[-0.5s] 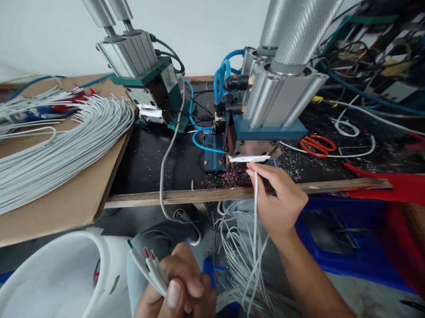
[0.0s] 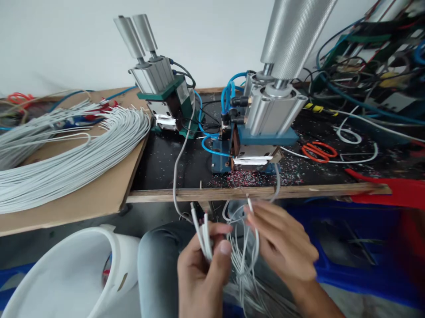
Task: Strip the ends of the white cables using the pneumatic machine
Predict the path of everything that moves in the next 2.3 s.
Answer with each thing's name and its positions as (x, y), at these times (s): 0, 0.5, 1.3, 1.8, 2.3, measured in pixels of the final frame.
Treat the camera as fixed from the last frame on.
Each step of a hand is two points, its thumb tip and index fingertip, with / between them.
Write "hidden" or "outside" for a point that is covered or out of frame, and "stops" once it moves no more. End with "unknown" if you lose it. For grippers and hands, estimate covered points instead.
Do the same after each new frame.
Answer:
bundle of white cables: (203, 237) (219, 260) (225, 255) (236, 275) (243, 270)
white cable: (255, 230) (254, 278) hidden hidden hidden
white cable: hidden hidden (299, 290) (266, 308) outside
left hand: (233, 235)/(229, 228) (242, 265)/(247, 259) (234, 262)/(248, 278) (259, 279)/(259, 291) (265, 312)/(266, 313)
right hand: (252, 222)/(247, 214) (256, 285)/(249, 294) (297, 271)/(284, 285) (263, 301)/(266, 316) (272, 302)/outside

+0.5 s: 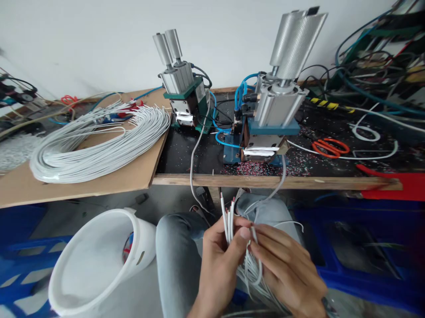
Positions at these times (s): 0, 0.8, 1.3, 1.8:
bundle of white cables: (228, 223) (232, 221) (241, 238) (247, 236)
white cable: hidden (292, 249) (265, 263) (269, 271)
left hand: (246, 225)/(251, 226) (240, 226)/(251, 240) (260, 242)/(260, 251) (263, 266)/(264, 265)
right hand: (258, 253)/(251, 247) (291, 233)/(281, 246) (262, 257)/(264, 270) (269, 260)/(264, 274)

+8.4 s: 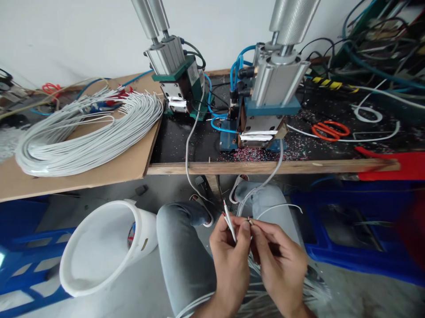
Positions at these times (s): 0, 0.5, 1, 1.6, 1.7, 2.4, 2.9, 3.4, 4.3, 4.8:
bundle of white cables: (230, 223) (236, 211) (225, 183) (205, 173) (205, 173) (214, 185) (221, 194) (227, 218) (238, 231) (234, 232)
white cable: (251, 230) (255, 225) (258, 200) (260, 167) (260, 167) (258, 169) (245, 199) (253, 227) hidden hidden
white cable: hidden hidden hidden hidden hidden hidden hidden hidden (281, 236) (263, 246)
left hand: (246, 219)/(247, 229) (258, 211)/(252, 221) (241, 181)/(241, 186) (228, 171)/(221, 179) (228, 171)/(221, 180) unknown
right hand: (250, 230)/(245, 220) (254, 227)/(248, 218) (263, 199)/(254, 184) (262, 151)/(256, 139) (262, 151)/(256, 139) (263, 148)/(254, 138) (253, 212)/(244, 199) (262, 245)/(255, 237) (277, 224)/(270, 237) (258, 236)/(253, 243)

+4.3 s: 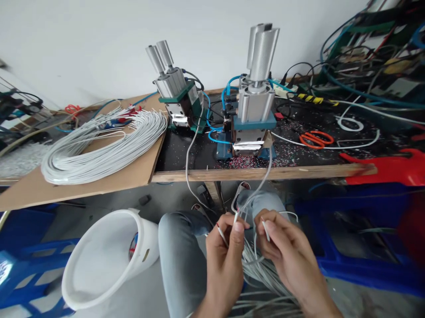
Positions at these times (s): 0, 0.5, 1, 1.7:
white cable: (266, 231) (252, 241) (252, 244) (249, 233)
left hand: (239, 218)/(247, 232) (253, 224)/(249, 236) (253, 228)/(249, 234) (244, 222)/(245, 235)
right hand: (263, 221)/(259, 234) (248, 233)/(244, 240) (253, 235)/(249, 240) (249, 231)/(243, 232)

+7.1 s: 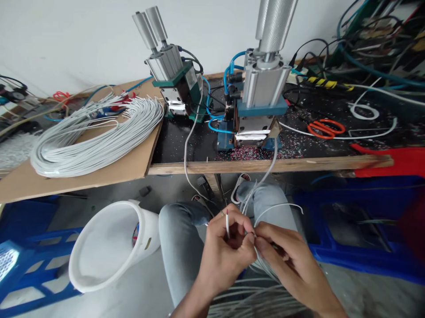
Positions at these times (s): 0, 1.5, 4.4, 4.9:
bundle of white cables: (228, 226) (236, 229) (209, 183) (217, 196)
white cable: (256, 249) (254, 230) (256, 163) (265, 188)
left hand: (260, 234)/(255, 240) (257, 218)/(253, 229) (226, 174)/(228, 182) (236, 189)/(241, 196)
right hand: (252, 241)/(253, 255) (253, 228)/(241, 231) (257, 162)/(251, 145) unknown

